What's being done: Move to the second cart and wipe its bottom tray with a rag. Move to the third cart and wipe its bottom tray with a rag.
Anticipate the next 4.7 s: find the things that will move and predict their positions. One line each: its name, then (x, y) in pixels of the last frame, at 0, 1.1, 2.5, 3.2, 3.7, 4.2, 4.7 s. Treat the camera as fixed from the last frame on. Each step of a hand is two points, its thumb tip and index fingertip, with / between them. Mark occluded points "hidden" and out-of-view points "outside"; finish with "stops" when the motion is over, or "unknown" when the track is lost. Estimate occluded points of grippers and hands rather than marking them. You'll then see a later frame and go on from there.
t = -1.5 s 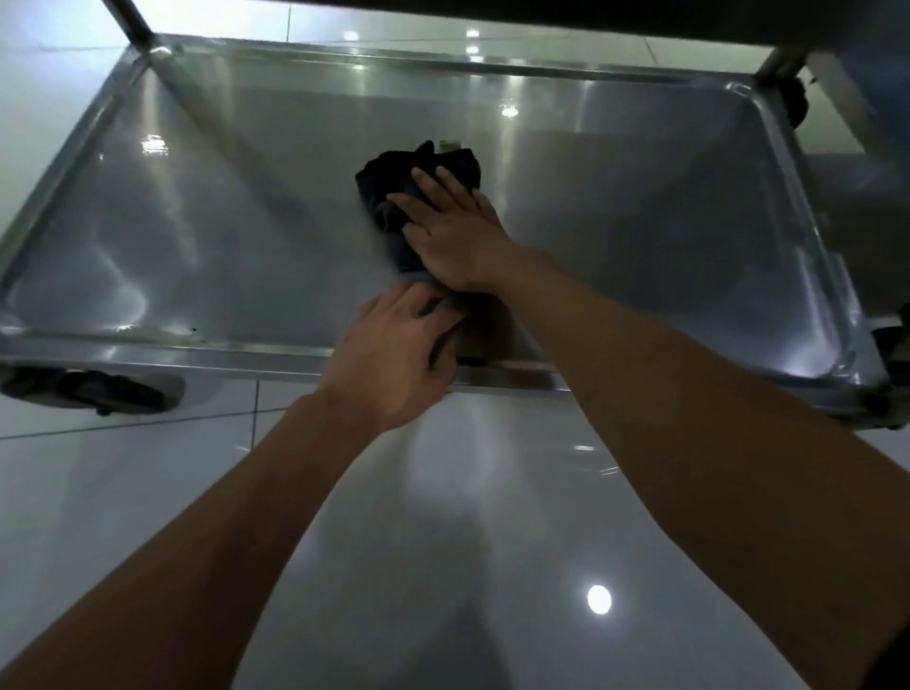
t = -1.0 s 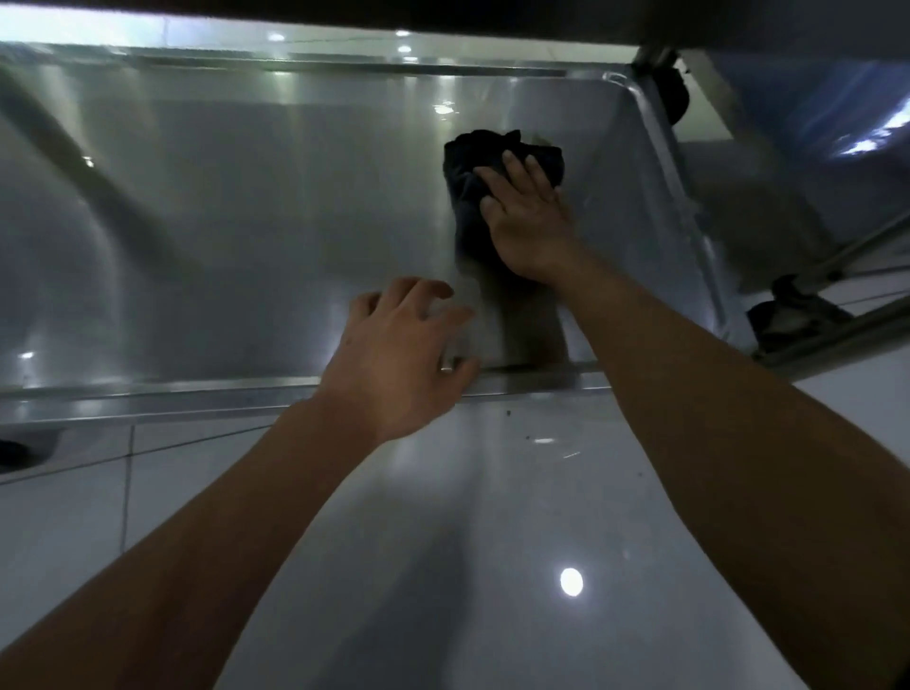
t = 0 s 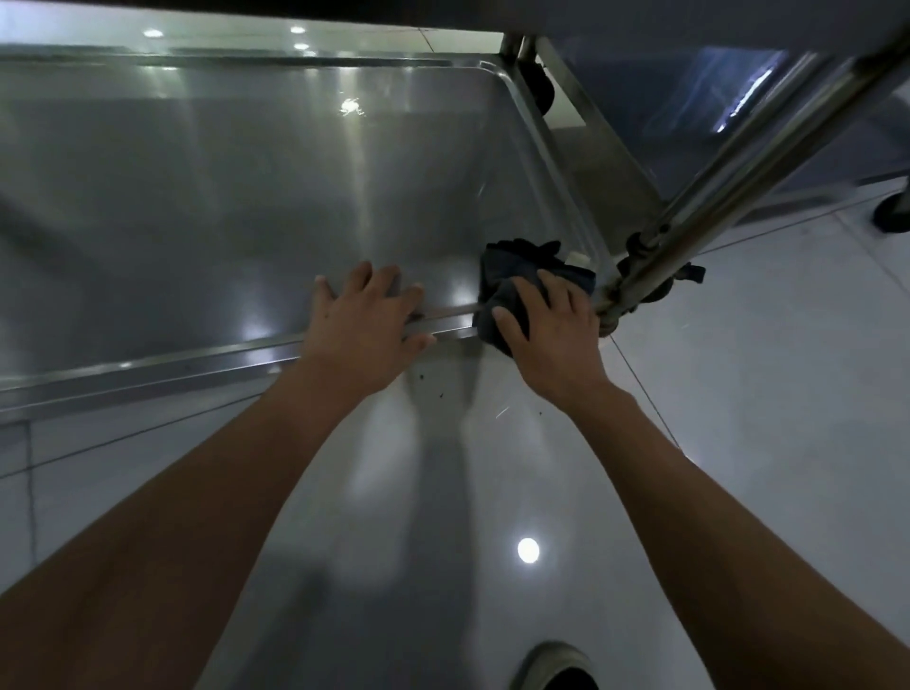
dark cleaning rag: (529, 285) outside hidden hidden hidden hidden hidden
left hand: (428, 336)/(414, 297) outside unknown
right hand: (509, 306)/(521, 282) outside unknown

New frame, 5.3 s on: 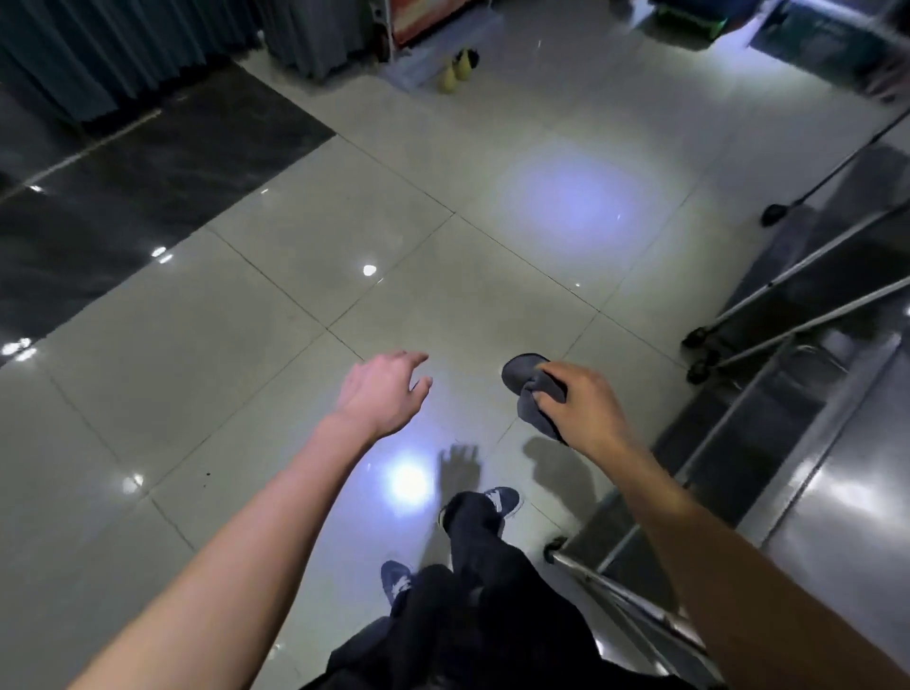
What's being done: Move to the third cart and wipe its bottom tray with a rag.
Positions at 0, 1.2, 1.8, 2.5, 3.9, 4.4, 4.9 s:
dark cleaning rag: (536, 391) (706, 309) (638, 284) (670, 288) (701, 441) (699, 435) (723, 405)
left hand: (426, 374)/(423, 352) (703, 248)/(708, 256) (652, 226)/(663, 240) (701, 248)/(704, 260) (701, 384)/(711, 394) (700, 378)/(708, 387) (697, 368)/(707, 378)
right hand: (542, 398)/(534, 379) (705, 307)/(715, 310) (638, 283)/(654, 293) (674, 290)/(683, 300) (701, 441)/(711, 451) (690, 425)/(704, 440) (713, 395)/(729, 403)

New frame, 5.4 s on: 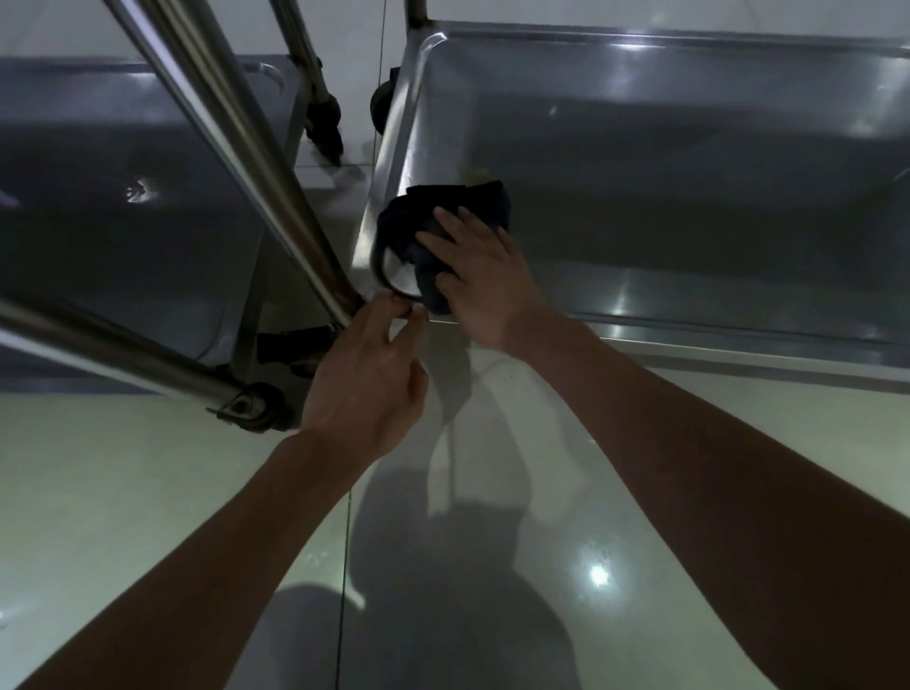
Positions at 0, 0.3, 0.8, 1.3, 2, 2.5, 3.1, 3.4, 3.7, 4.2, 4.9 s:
dark cleaning rag: (438, 235) (561, 243) (785, 259) (691, 242) (401, 193) (654, 185) (773, 202) (615, 160) (450, 158) (611, 196) (681, 305)
left hand: (406, 366)/(418, 315) (469, 355)/(474, 320) (644, 330)/(645, 311) (576, 341)/(580, 306) (438, 331)/(433, 303) (578, 287)/(567, 269) (625, 290)/(624, 263) (465, 272)/(463, 253) (464, 284)/(466, 251) (473, 291)/(472, 269) (588, 375)/(593, 322)
right hand: (440, 270)/(419, 229) (559, 280)/(544, 237) (773, 294)/(770, 247) (686, 276)/(671, 231) (393, 215)/(375, 191) (637, 208)/(627, 176) (753, 214)/(749, 185) (594, 182)/(587, 153) (436, 179)/(423, 154) (599, 223)/(592, 186) (670, 343)/(665, 296)

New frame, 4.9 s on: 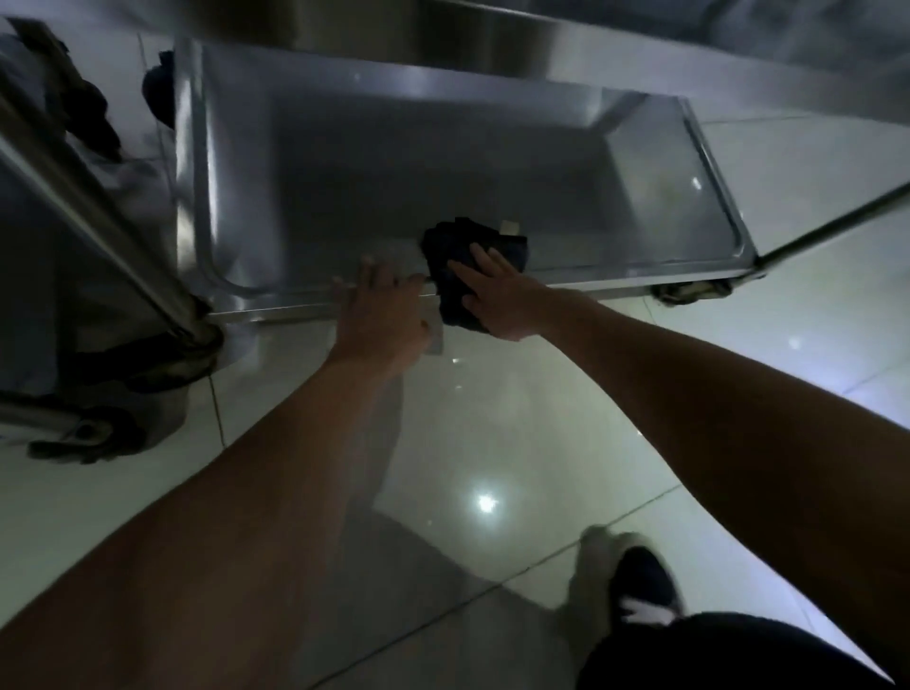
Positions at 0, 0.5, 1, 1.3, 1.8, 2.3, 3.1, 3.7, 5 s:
dark cleaning rag: (469, 263) (467, 238) (606, 225) (712, 219) (690, 212) (517, 196) (615, 177) (707, 188) (577, 147)
left hand: (416, 328)/(412, 286) (432, 302)/(413, 287) (593, 270)/(576, 262) (666, 258)/(655, 257) (599, 249)/(588, 240) (501, 265)/(494, 267) (622, 244)/(610, 230) (649, 236)/(640, 229) (553, 229)/(539, 221)
right hand: (467, 292)/(459, 258) (465, 269)/(449, 232) (609, 250)/(590, 221) (707, 235)/(694, 209) (679, 226)/(672, 199) (506, 222)/(490, 190) (610, 191)/(599, 165) (694, 195)/(686, 172) (571, 161)/(557, 136)

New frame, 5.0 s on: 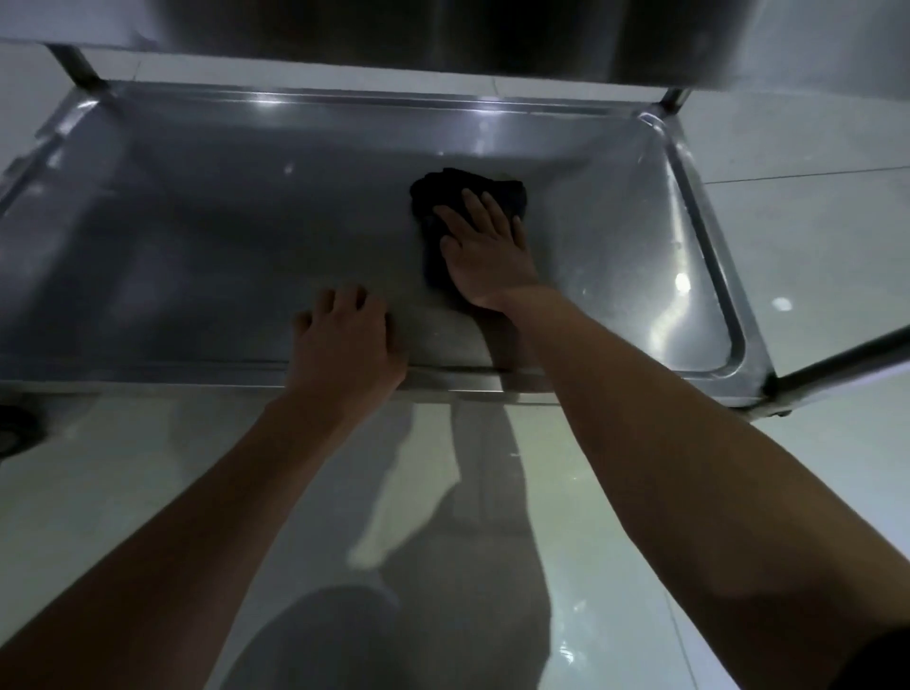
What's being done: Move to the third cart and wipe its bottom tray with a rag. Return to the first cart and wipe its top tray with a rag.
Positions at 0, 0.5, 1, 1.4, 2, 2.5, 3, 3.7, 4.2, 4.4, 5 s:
dark cleaning rag: (464, 219) (690, 226) (733, 316) (716, 374) (432, 374) outside hidden hidden hidden hidden hidden
left hand: (386, 333)/(376, 320) (627, 407)/(591, 358) (639, 411)/(606, 354) (621, 410)/(603, 350) (317, 404)/(320, 373) outside unknown
right hand: (447, 237)/(441, 205) (668, 242)/(666, 208) (702, 334)/(703, 295) (675, 407)/(696, 355) (434, 411)/(425, 362) outside unknown

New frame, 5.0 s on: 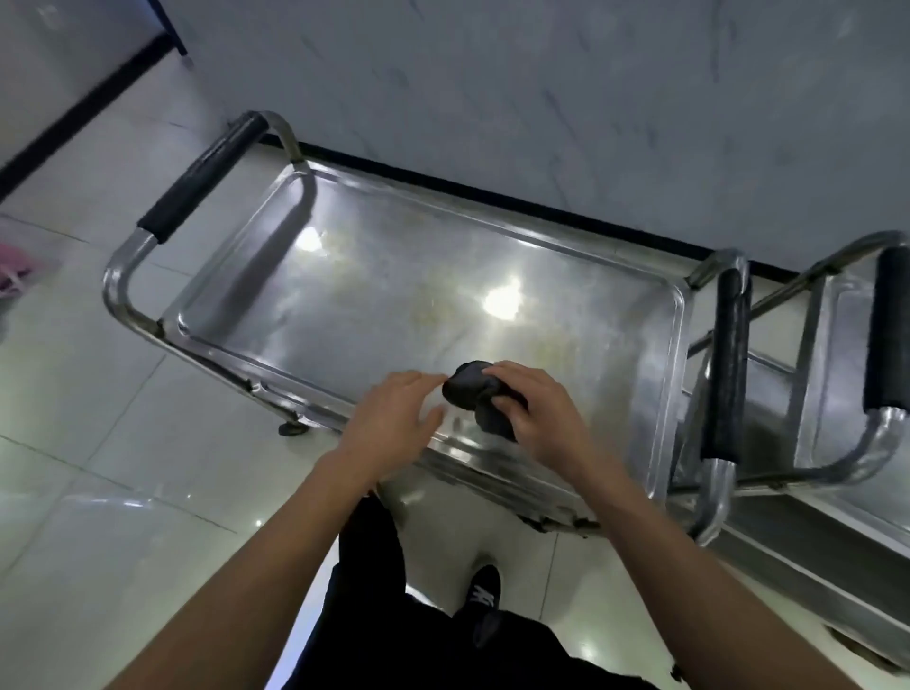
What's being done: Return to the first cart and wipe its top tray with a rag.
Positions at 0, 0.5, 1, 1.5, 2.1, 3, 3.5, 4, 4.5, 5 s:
dark cleaning rag: (483, 394) (463, 299) (490, 245) (484, 241) (491, 244) (662, 298) (630, 317) (486, 275) (474, 278) (603, 329)
left hand: (441, 404)/(442, 371) (419, 292)/(427, 273) (442, 258)/(446, 244) (433, 249)/(439, 241) (451, 236)/(459, 229) (543, 290)/(537, 292) (536, 292)/(537, 288) (417, 265)/(423, 258) (431, 270)/(439, 265) (514, 313)/(513, 317)
right hand: (502, 398)/(486, 373) (476, 304)/(470, 286) (501, 251)/(498, 236) (469, 246)/(481, 232) (474, 246)/(497, 230) (648, 292)/(668, 285) (611, 316)/(633, 301) (467, 281)/(484, 259) (459, 283)/(473, 263) (591, 331)/(603, 310)

